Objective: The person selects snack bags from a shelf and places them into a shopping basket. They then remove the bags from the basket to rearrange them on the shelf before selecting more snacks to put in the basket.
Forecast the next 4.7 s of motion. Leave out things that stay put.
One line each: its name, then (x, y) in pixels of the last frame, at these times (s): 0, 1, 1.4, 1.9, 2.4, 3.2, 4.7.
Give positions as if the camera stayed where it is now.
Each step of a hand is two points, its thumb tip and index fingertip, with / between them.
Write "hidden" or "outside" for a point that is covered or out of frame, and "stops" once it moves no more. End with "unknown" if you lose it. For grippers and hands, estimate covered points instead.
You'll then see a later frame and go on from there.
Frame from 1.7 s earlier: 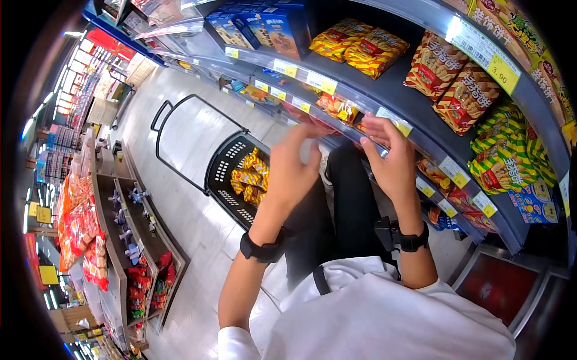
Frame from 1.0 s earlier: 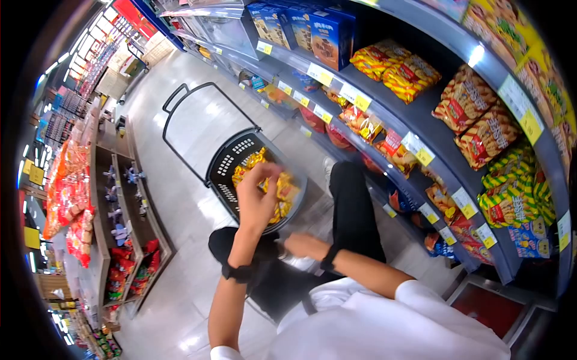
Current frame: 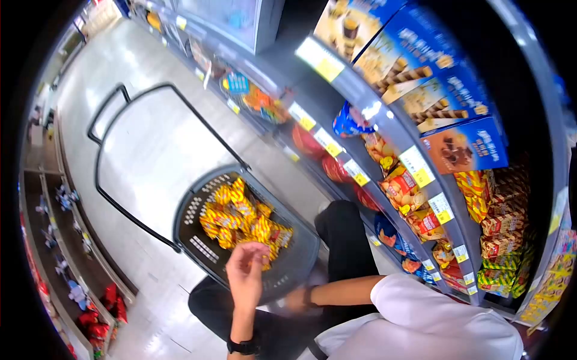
yellow striped snack bag: (477, 198) (477, 198) (482, 186) (482, 194) (475, 192) (495, 195) (488, 122)
yellow striped snack bag: (471, 180) (471, 180) (471, 180) (482, 162) (463, 147) (474, 156) (480, 110)
left hand: (260, 250)/(262, 245) (399, 302)/(412, 295) (474, 239)/(486, 228) (469, 226)/(489, 198) (456, 227)/(480, 205) (444, 225)/(463, 209) (428, 221)/(465, 211)
right hand: (297, 308)/(299, 306) (486, 232)/(493, 221) (477, 189)/(485, 190) (488, 189)/(484, 186) (484, 182)/(480, 182) (497, 202)/(498, 181) (492, 129)/(493, 113)

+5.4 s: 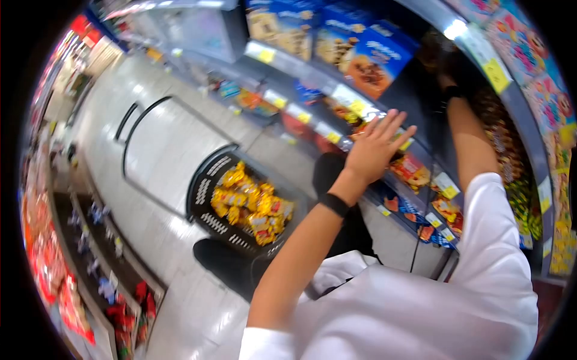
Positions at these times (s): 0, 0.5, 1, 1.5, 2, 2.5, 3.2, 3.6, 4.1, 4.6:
yellow striped snack bag: hidden hidden (249, 226) (257, 222) (254, 224) (257, 232) (222, 242) (218, 251) (213, 246) (210, 258)
bunch of yellow striped snack bags: (278, 209) (278, 209) (278, 209) (270, 206) (266, 208) (268, 208) (238, 199) (254, 205) (258, 199) (232, 219)
left hand: (385, 148)/(415, 124) (298, 190)/(308, 176) (225, 206)/(225, 206) (265, 224)/(254, 218) (259, 213)/(258, 215) (256, 226)/(257, 225) (215, 242)/(217, 229) (211, 253)/(209, 237) (214, 260)/(212, 242) (199, 276)/(202, 237)
right hand: (433, 46)/(445, 42) (431, 38)/(442, 37) (277, 179)/(280, 167) (272, 209)/(273, 190) (266, 213)/(265, 194) (260, 211)/(261, 189) (233, 201)/(236, 173) (247, 197)/(259, 167) (253, 206)/(278, 185) (248, 249)/(264, 197)

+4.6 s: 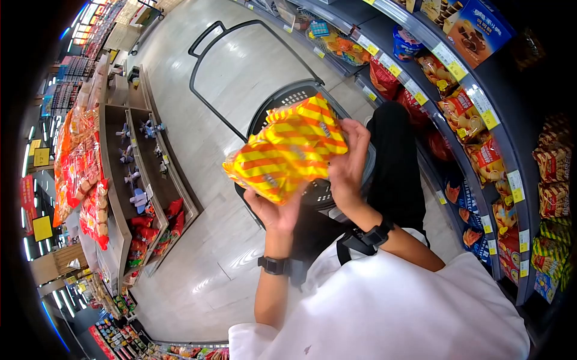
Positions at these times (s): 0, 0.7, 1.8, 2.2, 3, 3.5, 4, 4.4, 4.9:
yellow striped snack bag: (269, 166) (249, 180) (260, 151) (299, 144) (358, 134) (351, 159) (308, 186) (293, 191) (299, 186)
bunch of yellow striped snack bags: (311, 128) (316, 108) (310, 137) (339, 142) (420, 138) (559, 131) (538, 86) (539, 83) (536, 75)
left hand: (247, 186)/(265, 149) (226, 183)/(242, 158) (258, 138)/(265, 123) (301, 134)/(278, 119) (367, 132)/(350, 106) (347, 141)/(332, 118) (302, 178)/(286, 154) (290, 184)/(271, 164) (296, 179)/(277, 157)
right hand: (320, 162)/(352, 116) (344, 118)/(350, 99) (354, 148)/(340, 115) (344, 149)/(330, 132) (438, 150)/(419, 137) (552, 138)/(553, 125) (550, 86)/(553, 88) (539, 72)/(536, 70) unknown

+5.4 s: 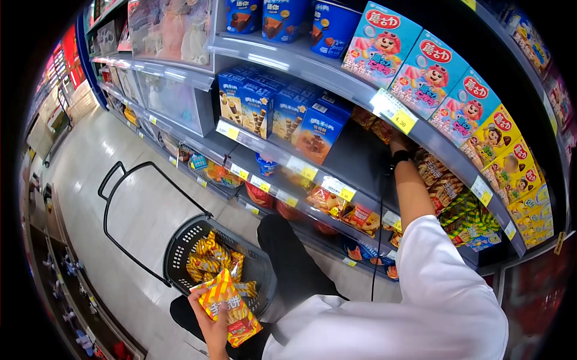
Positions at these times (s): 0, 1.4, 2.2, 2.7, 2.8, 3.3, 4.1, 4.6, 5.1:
yellow striped snack bag: (229, 309) (300, 264) (370, 120) (385, 125) stops
yellow striped snack bag: hidden hidden (209, 259) (209, 259) (209, 259) (201, 261) (190, 261) (196, 273) (208, 278)
yellow striped snack bag: hidden hidden (233, 262) (233, 262) (233, 262) (222, 262) (224, 245) (223, 274) (257, 298)
left hand: (224, 303)/(205, 290) (303, 270)/(259, 229) (237, 273)/(227, 262) (224, 274)/(221, 271) (222, 279)/(220, 274) (210, 266)/(203, 273) (188, 262)/(184, 263) (199, 280)/(207, 271) (213, 287)/(201, 278)
right hand: (388, 118)/(393, 119) (308, 277)/(297, 241) (374, 111)/(376, 110) (386, 127)/(381, 123) (374, 145)/(376, 139) (208, 258)/(220, 256) (217, 248)/(215, 243) (238, 278)/(218, 281) (259, 289)/(245, 270)

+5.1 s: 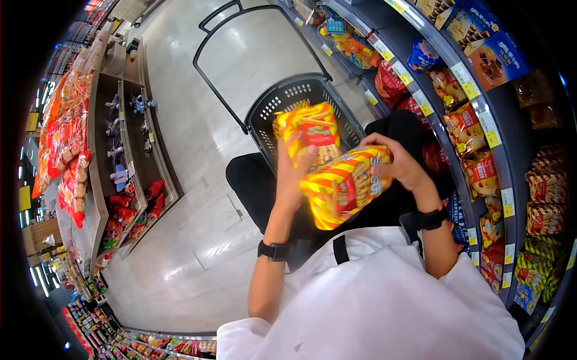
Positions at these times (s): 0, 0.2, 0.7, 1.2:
yellow striped snack bag: (309, 132) (282, 120) (349, 118) (334, 191)
yellow striped snack bag: (348, 184) (346, 155) (386, 130) (368, 179)
left hand: (311, 144)/(299, 129) (278, 138)/(273, 121) (333, 154)/(311, 117) (343, 200)/(335, 131)
right hand: (369, 173)/(359, 143) (374, 158)/(364, 143) (409, 150)/(385, 127) (373, 199)/(365, 158)

